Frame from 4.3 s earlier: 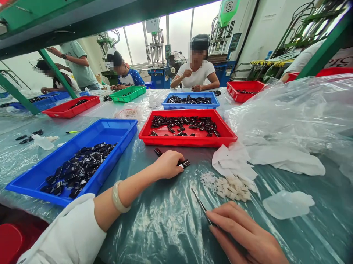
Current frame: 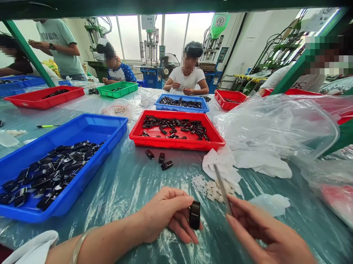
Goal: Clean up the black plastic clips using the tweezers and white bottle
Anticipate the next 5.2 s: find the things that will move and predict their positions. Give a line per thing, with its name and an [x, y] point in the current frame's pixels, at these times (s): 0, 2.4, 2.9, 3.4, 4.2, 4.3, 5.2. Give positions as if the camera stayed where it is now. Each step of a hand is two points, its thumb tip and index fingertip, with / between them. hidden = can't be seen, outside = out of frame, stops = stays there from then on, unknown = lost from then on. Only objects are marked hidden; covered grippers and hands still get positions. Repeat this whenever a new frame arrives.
black plastic clip: [195, 215] [202, 231] [204, 234] [206, 234] [206, 235] [207, 236] [207, 241]
metal tweezers: [223, 192] [271, 216] [268, 225] [245, 199] [231, 200] [231, 201] [241, 196]
left hand: [197, 198]/[197, 216] [205, 231]/[209, 239] [207, 239]/[218, 240] [207, 256]/[214, 239] [208, 260]/[213, 241] [208, 259]/[214, 242] outside/[216, 251]
right hand: [230, 214]/[227, 193] [246, 215]/[246, 211] [238, 226]/[232, 215] [232, 205]/[230, 196] [216, 208]/[214, 204] [216, 208]/[215, 205] [230, 199]/[226, 192]

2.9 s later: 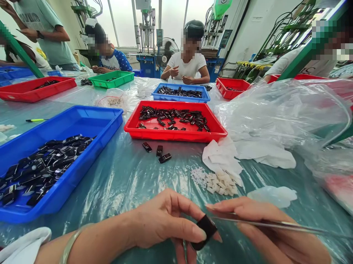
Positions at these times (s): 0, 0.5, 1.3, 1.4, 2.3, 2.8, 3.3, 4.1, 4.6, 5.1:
black plastic clip: [204, 232] [205, 229] [206, 230] [206, 231] [206, 236] [209, 249] [204, 238] [202, 228] [201, 225] [202, 222]
metal tweezers: [279, 225] [251, 194] [234, 194] [233, 195] [245, 191] [197, 197] [197, 201] stops
small white insert: hidden hidden hidden hidden hidden [211, 231] [207, 222] [211, 224] [206, 222] hidden
left hand: [207, 238]/[218, 237] [207, 253]/[214, 234] [208, 257]/[213, 235] [208, 256]/[214, 237] [207, 261]/[216, 246] outside/[224, 253] [213, 255]/[222, 241] [210, 245]/[220, 234] [211, 242]/[217, 238] [209, 241]/[209, 231]
right hand: [241, 222]/[235, 212] [234, 199]/[232, 190] [217, 203]/[215, 198] [217, 203]/[215, 199] [233, 193]/[228, 186] [203, 204]/[195, 197] [219, 235]/[199, 219] [220, 232]/[211, 225] [212, 231]/[210, 231] unknown

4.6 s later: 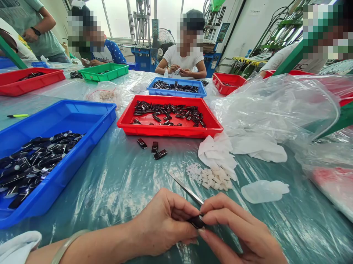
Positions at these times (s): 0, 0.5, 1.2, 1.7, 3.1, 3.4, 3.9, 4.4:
black plastic clip: [196, 221] [197, 218] [203, 237] [204, 238] [205, 243] stops
white squeeze bottle: [264, 191] [264, 191] [237, 213] [232, 216] [237, 225] [237, 227] [234, 223] [231, 219]
left hand: [206, 239]/[212, 233] [204, 237]/[204, 227] [208, 262]/[211, 247] [209, 263]/[213, 253] outside/[214, 255] outside/[214, 257] [208, 263]/[213, 255] [208, 263]/[214, 258]

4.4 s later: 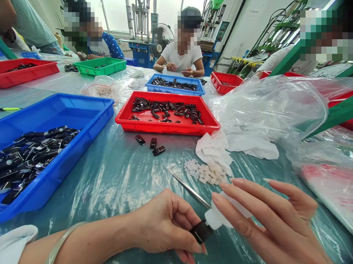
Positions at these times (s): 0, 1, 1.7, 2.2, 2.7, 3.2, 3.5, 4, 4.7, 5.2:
black plastic clip: [201, 231] [199, 230] [195, 213] [192, 207] [196, 223] [193, 232] [193, 234] [197, 234] [194, 193] [194, 189]
white squeeze bottle: [227, 210] [232, 207] [267, 186] stops
left hand: [204, 252]/[210, 247] [205, 251]/[208, 238] [203, 227]/[199, 218] [198, 198]/[195, 213] [204, 233]/[206, 217] [187, 225]/[214, 231] [184, 225]/[212, 236] [186, 222]/[213, 231] [200, 204]/[201, 213] [193, 189]/[188, 189]
right hand: [242, 218]/[214, 202] [243, 201]/[223, 188] [267, 189]/[286, 166] [225, 185]/[211, 185] [215, 182]/[210, 185] [213, 183]/[208, 185] [211, 181]/[209, 184] stops

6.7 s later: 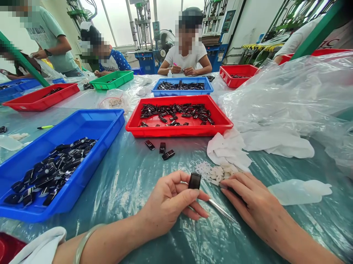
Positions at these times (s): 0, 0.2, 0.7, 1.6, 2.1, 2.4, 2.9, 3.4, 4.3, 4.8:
black plastic clip: [194, 183] [201, 200] [206, 212] [208, 217] [205, 216] [204, 217] [204, 215] [206, 217] [209, 221] [208, 223]
small white insert: hidden hidden hidden [213, 211] [209, 210] [207, 212] hidden hidden [216, 220] hidden
left hand: [204, 188]/[201, 186] [210, 209]/[210, 202] [213, 222]/[217, 210] [210, 228]/[220, 229] [204, 227]/[214, 235] [206, 226]/[213, 230] [207, 227]/[214, 229] [206, 228]/[209, 229] [205, 229]/[215, 230] [202, 227]/[214, 233]
right hand: [226, 186]/[221, 188] [227, 187]/[222, 188] [230, 190]/[223, 188] [226, 219]/[215, 216] [222, 222]/[203, 209] [222, 222]/[203, 212] [216, 217]/[208, 225] [218, 183]/[209, 181] [219, 210]/[234, 230] [209, 212]/[218, 223]

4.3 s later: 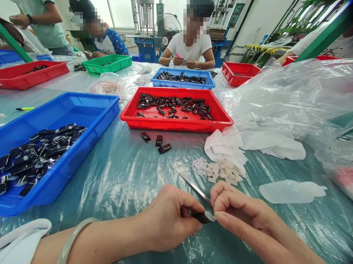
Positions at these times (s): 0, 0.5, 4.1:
black plastic clip: [165, 148] [165, 148] [201, 193]
left hand: [199, 225]/[207, 226] [196, 223]/[207, 229] [205, 193]/[206, 188]
right hand: [216, 207]/[230, 228] [206, 210]/[213, 220] unknown

